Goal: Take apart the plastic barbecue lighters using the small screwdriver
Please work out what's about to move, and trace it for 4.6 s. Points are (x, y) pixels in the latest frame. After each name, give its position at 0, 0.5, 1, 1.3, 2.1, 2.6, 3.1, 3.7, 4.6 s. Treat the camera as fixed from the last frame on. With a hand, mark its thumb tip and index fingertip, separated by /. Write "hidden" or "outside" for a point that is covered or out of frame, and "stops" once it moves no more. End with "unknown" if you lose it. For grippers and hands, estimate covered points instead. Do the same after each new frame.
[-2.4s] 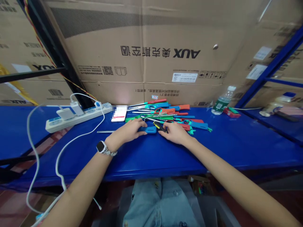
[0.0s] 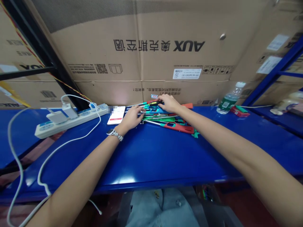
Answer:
black and yellow screwdriver: (155, 102) (155, 109) stops
green lighter casing half: hidden (139, 119) (143, 114) (143, 115) (159, 119) (150, 133) (150, 138) (150, 140) (155, 143)
green lighter casing half: (164, 119) (157, 120) (157, 118) (156, 118) (167, 120) (163, 132) (160, 122) (159, 125) (159, 125)
left hand: (144, 113)/(146, 112) (138, 121)/(141, 120) (139, 115)/(141, 113) (143, 116)/(142, 116) (152, 118)/(156, 118) (142, 129)/(146, 131) (150, 138)/(151, 136) (149, 143)/(149, 134) (150, 138)/(154, 133)
right hand: (159, 104)/(157, 102) (163, 119)/(160, 117) (163, 118)/(162, 117) (161, 118)/(162, 119) (163, 112)/(164, 112) (159, 115)/(161, 115) (163, 124)/(162, 124) (163, 129)/(161, 128) (166, 145)/(157, 140)

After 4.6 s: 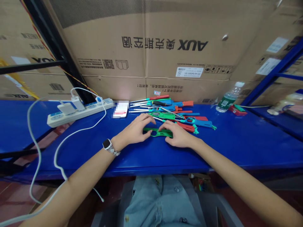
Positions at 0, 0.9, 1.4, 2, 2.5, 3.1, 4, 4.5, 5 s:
green lighter casing half: (158, 132) (152, 129) stops
metal lighter tube with wired igniter: hidden (154, 106) (156, 103) (142, 89) (136, 98) (134, 113) (133, 117) (132, 121) (125, 133)
left hand: (152, 130)/(156, 126) (149, 119)/(149, 118) (157, 104)/(160, 102) (151, 95)/(151, 100) (145, 100)/(147, 103) (146, 110)/(145, 114) (146, 114)/(146, 119) (141, 117)/(138, 132) (150, 132)/(149, 133)
right hand: (167, 137)/(159, 132) (165, 105)/(164, 105) (160, 104)/(160, 101) (150, 123)/(150, 119) (160, 116)/(162, 117) (156, 127)/(155, 127) (157, 130)/(155, 132) (158, 131)/(160, 135) (159, 129)/(163, 132)

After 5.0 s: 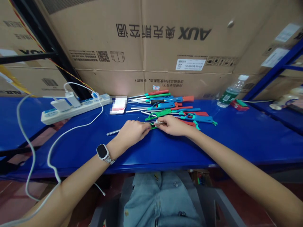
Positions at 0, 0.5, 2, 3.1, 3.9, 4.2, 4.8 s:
green lighter casing half: (153, 127) (153, 127) (156, 126) (158, 126) (148, 126) (145, 127) (145, 128)
metal lighter tube with wired igniter: (123, 130) (123, 130) (126, 130) (125, 130) (127, 126) (126, 127) (127, 125)
left hand: (149, 129)/(148, 130) (149, 129)/(147, 130) (150, 131)/(153, 129) (153, 129)/(157, 124) (145, 124)/(148, 125) (144, 125)/(147, 127) (144, 126)/(146, 127)
right hand: (158, 126)/(163, 128) (158, 127)/(162, 130) (160, 124)/(159, 123) (159, 129)/(157, 121) (158, 126)/(157, 122) (150, 125)/(150, 126) (151, 125)/(152, 127)

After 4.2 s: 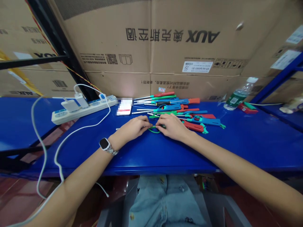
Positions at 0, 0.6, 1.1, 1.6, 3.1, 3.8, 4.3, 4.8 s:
left hand: (150, 127)/(153, 128) (151, 127)/(152, 129) (148, 130)/(151, 132) (151, 128)/(150, 131) (148, 130)/(147, 132) (151, 132)/(149, 132) (156, 135)/(154, 131) (157, 134)/(156, 130)
right hand: (156, 126)/(156, 128) (157, 127)/(158, 129) (159, 126)/(159, 129) (161, 127)/(159, 130) (161, 126)/(160, 128) (162, 127)/(161, 131) (162, 128)/(161, 131) (162, 131)/(159, 130)

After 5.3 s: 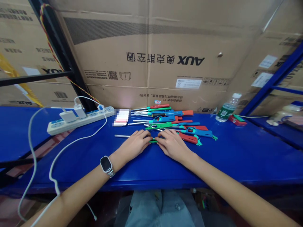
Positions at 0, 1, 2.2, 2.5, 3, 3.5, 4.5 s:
small teal lighter trigger: (199, 143) (199, 143) (200, 135) (182, 130) (152, 128) (155, 131) (155, 130)
left hand: (151, 142)/(153, 140) (152, 142)/(159, 134) (196, 139)/(197, 136) (181, 136)/(182, 130) (154, 132)/(155, 126) (157, 134)/(152, 137) (154, 129)/(155, 128)
right hand: (158, 142)/(155, 141) (167, 141)/(162, 135) (202, 140)/(199, 131) (184, 133)/(178, 125) (153, 127)/(154, 121) (155, 130)/(154, 130) (156, 131)/(157, 130)

